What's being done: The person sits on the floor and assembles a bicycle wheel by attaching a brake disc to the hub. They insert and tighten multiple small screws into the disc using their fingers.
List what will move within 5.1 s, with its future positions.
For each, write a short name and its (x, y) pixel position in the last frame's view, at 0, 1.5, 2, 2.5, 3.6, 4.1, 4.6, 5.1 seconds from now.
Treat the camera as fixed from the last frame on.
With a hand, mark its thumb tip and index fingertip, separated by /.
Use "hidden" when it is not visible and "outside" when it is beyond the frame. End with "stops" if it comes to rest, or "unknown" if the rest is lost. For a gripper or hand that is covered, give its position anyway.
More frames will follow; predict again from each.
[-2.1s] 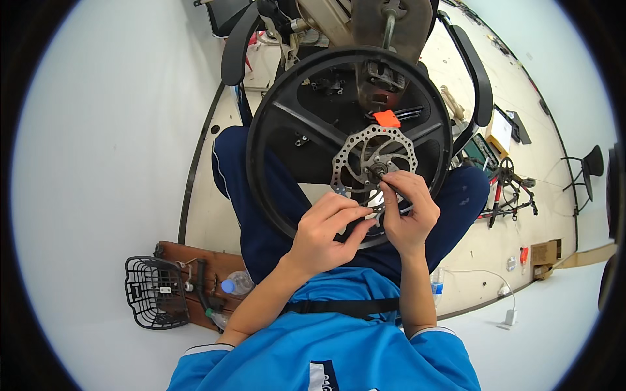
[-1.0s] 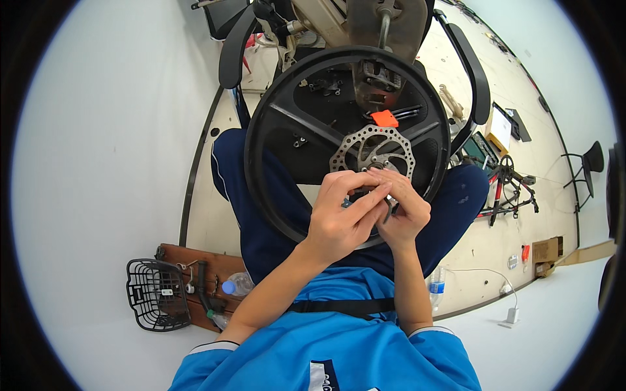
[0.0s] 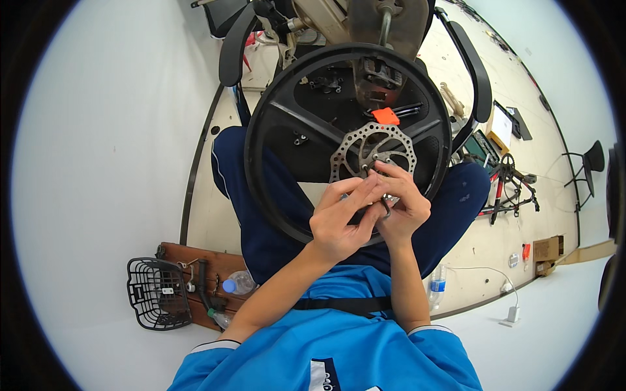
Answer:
black bicycle wheel with silver brake disc: (348, 145) (347, 146) (349, 146) (352, 147) (355, 146) (355, 146) (354, 146) (368, 137)
black L-shaped hex key: (385, 208) (371, 155) (382, 156) (391, 155) (353, 246) (405, 205) (418, 159) (443, 173)
left hand: (375, 202)/(379, 189) (363, 172)/(361, 174) (363, 173)/(363, 173) (361, 172)/(361, 172) (341, 208)/(345, 205) (341, 202)/(340, 196) (347, 135)/(344, 150) (359, 135)/(355, 156)
right hand: (372, 186)/(374, 178) (390, 145)/(379, 138) (402, 149)/(401, 136) (416, 150)/(422, 137) (416, 177)/(412, 171) (407, 208)/(399, 214) (412, 151)/(400, 173) (435, 163)/(417, 179)

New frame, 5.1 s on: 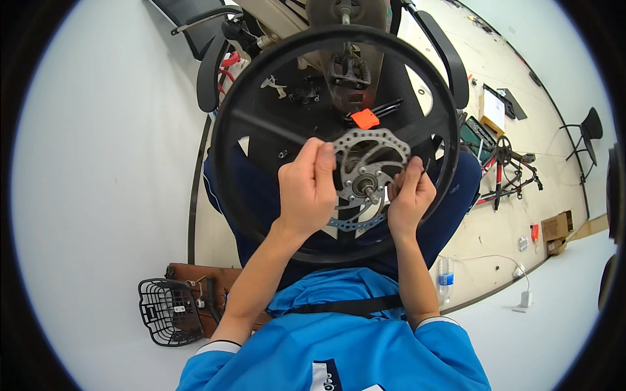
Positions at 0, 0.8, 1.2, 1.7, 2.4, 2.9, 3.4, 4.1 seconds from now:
black bicycle wheel with silver brake disc: (335, 146) (341, 142) (342, 139) (331, 132) (337, 92) (332, 54) (327, 67) (306, 75)
black L-shaped hex key: (424, 168) (431, 180) (444, 183) (439, 170) (445, 129) (427, 80) (419, 122) (370, 66)
left hand: (328, 145)/(330, 165) (308, 147)/(312, 169) (316, 145)/(320, 172) (306, 149)/(312, 174) (303, 98)/(311, 122) (304, 64)/(310, 81) (300, 103)/(305, 114) (284, 74)/(287, 89)
right hand: (414, 159)/(398, 179) (412, 160)/(401, 190) (428, 161)/(415, 190) (420, 148)/(409, 179) (419, 97)/(412, 127) (400, 57)/(406, 86) (394, 88)/(398, 111) (351, 52)/(363, 71)

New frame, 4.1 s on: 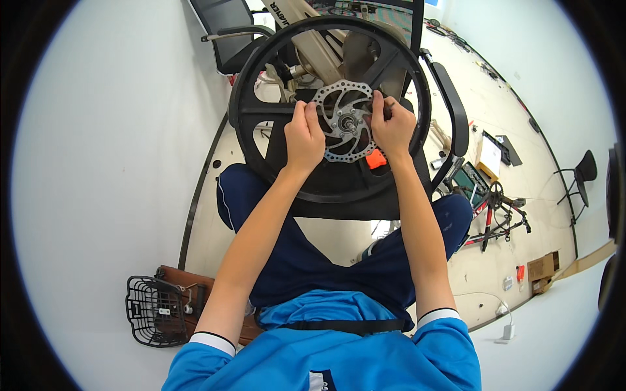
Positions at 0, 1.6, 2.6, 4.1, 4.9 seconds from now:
black L-shaped hex key: (387, 109) (365, 116) (367, 118) (357, 119) (370, 120)
left hand: (313, 104)/(312, 118) (369, 83)/(342, 92) (373, 82)/(346, 89) (366, 84)/(338, 92) (366, 83)/(339, 93)
right hand: (373, 95)/(380, 113) (370, 121)/(372, 120) (382, 129)/(370, 119) (370, 126)/(366, 122) (371, 125)/(384, 116)

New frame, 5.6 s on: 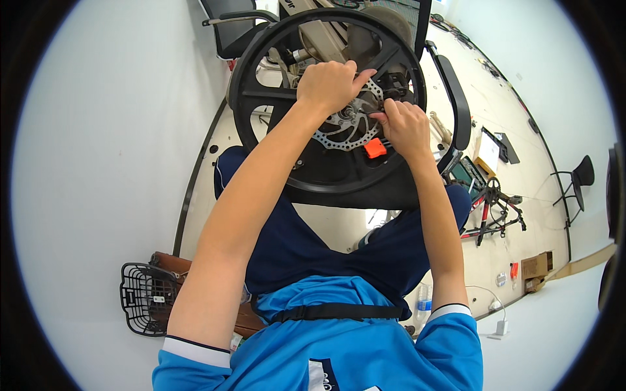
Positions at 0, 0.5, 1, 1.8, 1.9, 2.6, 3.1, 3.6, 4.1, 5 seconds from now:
black L-shaped hex key: (370, 114) (373, 116) (377, 119) (378, 125) (377, 127) (363, 126) (356, 125) (356, 125) (373, 112) (361, 115)
right hand: (370, 113)/(391, 115) (370, 116)/(393, 123) (370, 119)/(392, 126) (382, 122)/(391, 136) (381, 130)/(388, 145) (367, 126)/(365, 147) (356, 126)/(350, 146) (354, 125)/(354, 145) (378, 112)/(383, 135) (363, 114)/(362, 129)

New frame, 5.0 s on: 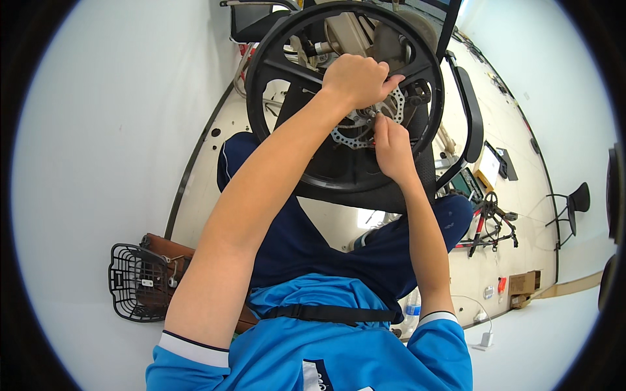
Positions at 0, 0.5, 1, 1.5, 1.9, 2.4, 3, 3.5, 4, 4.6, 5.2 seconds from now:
black L-shaped hex key: (377, 115) (380, 113) (381, 113) (375, 108) (373, 104) (373, 99) (376, 99) (374, 100) (373, 99) (374, 99) (378, 93)
left hand: (399, 81)/(371, 78) (399, 81)/(371, 79) (398, 80)/(370, 78) (391, 74)/(363, 77) (388, 72)/(362, 75) (385, 65)/(366, 76) stops
right hand: (379, 115)/(376, 129) (378, 118)/(384, 129) (380, 121)/(388, 127) (375, 117)/(389, 121) (376, 116)/(393, 115) (377, 107)/(383, 115) (374, 106)/(382, 114) (371, 106)/(383, 113) (371, 104)/(385, 111) (371, 106)/(383, 112) (382, 102)/(394, 100)

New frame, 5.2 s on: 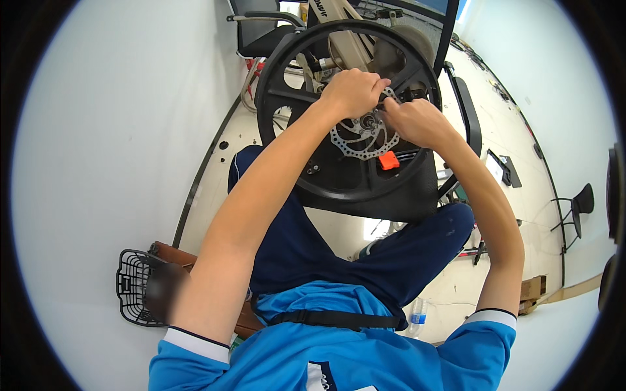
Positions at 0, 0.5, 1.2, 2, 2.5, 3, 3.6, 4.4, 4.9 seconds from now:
black L-shaped hex key: (382, 107) (371, 112) (375, 113) (383, 97) (372, 134) (368, 135) (367, 134) (372, 134) (367, 132)
left hand: (388, 81)/(371, 91) (386, 78)/(370, 93) (388, 78)/(373, 91) (389, 67)/(370, 97) (387, 74)/(367, 94) (390, 78)/(369, 96) stops
right hand: (385, 115)/(398, 113) (374, 120)/(388, 118) (378, 118)/(383, 107) (393, 103)/(396, 99) (366, 132)/(362, 149) (364, 132)/(363, 152) (363, 130)/(358, 144) (366, 134)/(367, 136) (360, 136)/(365, 138)

